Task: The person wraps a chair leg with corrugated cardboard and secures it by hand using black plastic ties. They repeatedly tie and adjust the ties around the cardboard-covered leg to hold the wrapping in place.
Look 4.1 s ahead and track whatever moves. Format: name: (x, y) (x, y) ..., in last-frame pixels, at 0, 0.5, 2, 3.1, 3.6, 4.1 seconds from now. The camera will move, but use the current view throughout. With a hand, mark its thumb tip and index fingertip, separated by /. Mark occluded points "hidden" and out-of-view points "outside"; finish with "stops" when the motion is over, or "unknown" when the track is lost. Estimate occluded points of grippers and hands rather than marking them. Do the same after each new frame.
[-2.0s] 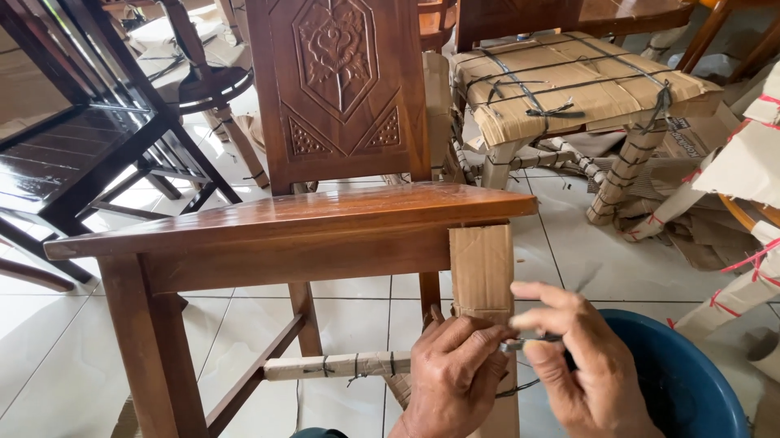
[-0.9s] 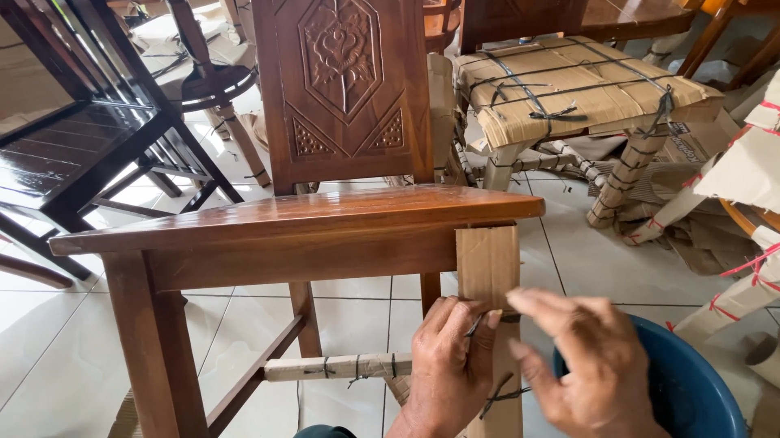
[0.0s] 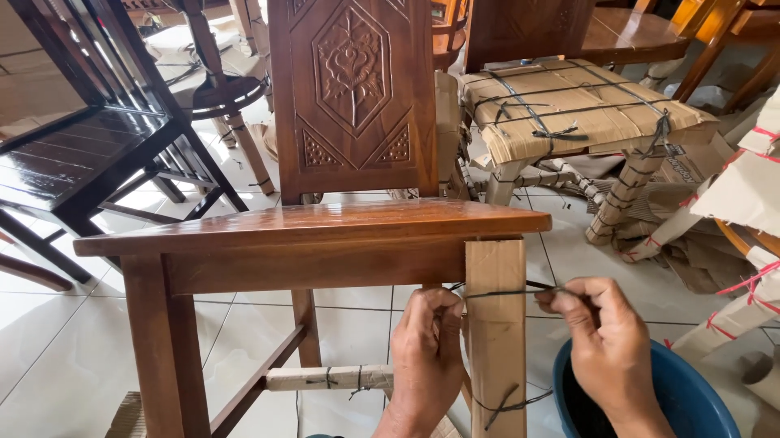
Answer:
black plastic tie: (497, 292) (518, 284) (511, 303) (517, 324) (515, 322) (506, 300)
left hand: (448, 308)/(454, 313) (492, 311)/(494, 312) (503, 312)/(505, 319) (514, 350)/(517, 329) (488, 344)/(491, 335) (440, 304)/(439, 318)
right hand: (563, 298)/(563, 294) (552, 313)/(555, 310) (540, 326)/(522, 306) (538, 330)/(522, 325) (569, 313)/(556, 313) (586, 271)/(573, 285)

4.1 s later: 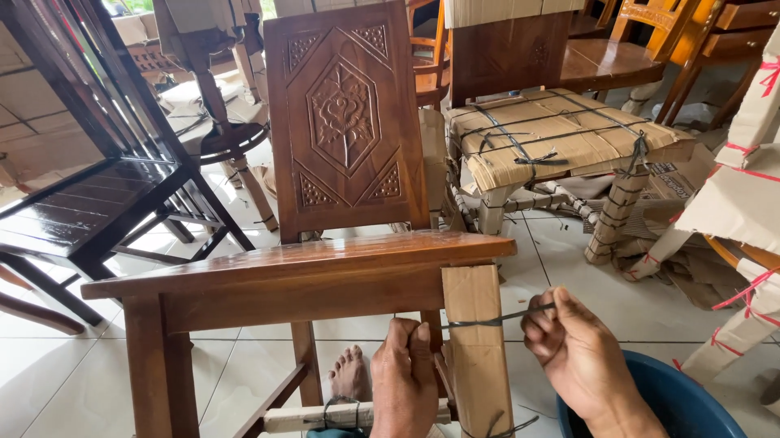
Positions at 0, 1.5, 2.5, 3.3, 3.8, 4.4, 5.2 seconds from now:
black plastic tie: (485, 322) (480, 325) (515, 327) (506, 317) (487, 307) (471, 300) (466, 303)
left hand: (421, 329)/(422, 343) (419, 295)/(428, 328) (513, 330)/(515, 320) (511, 329)/(506, 327) (499, 322)/(486, 331) (482, 307)/(463, 288) (468, 326)/(460, 307)
right hand: (560, 290)/(549, 305) (553, 287)/(536, 323) (574, 315)/(559, 351) (512, 304)/(500, 298) (520, 315)/(508, 270) (494, 333)/(494, 296) (490, 329)/(476, 311)

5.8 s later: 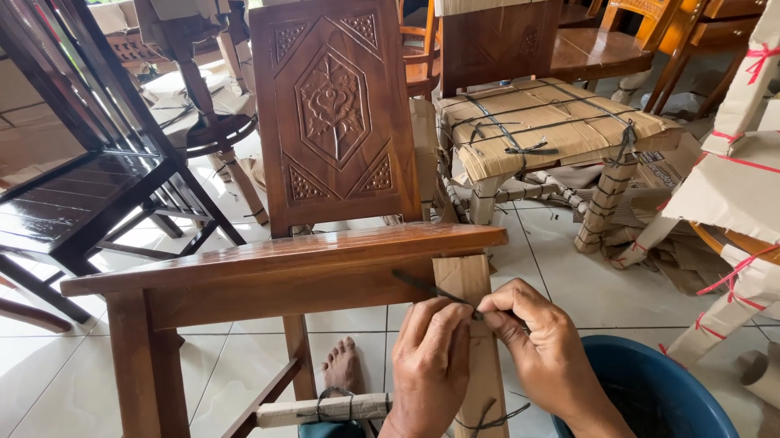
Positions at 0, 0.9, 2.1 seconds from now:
left hand: (461, 315)/(467, 312) (438, 332)/(445, 326) (416, 364)/(413, 330)
right hand: (488, 312)/(482, 319) (510, 299)/(517, 310) (559, 327)/(532, 302)

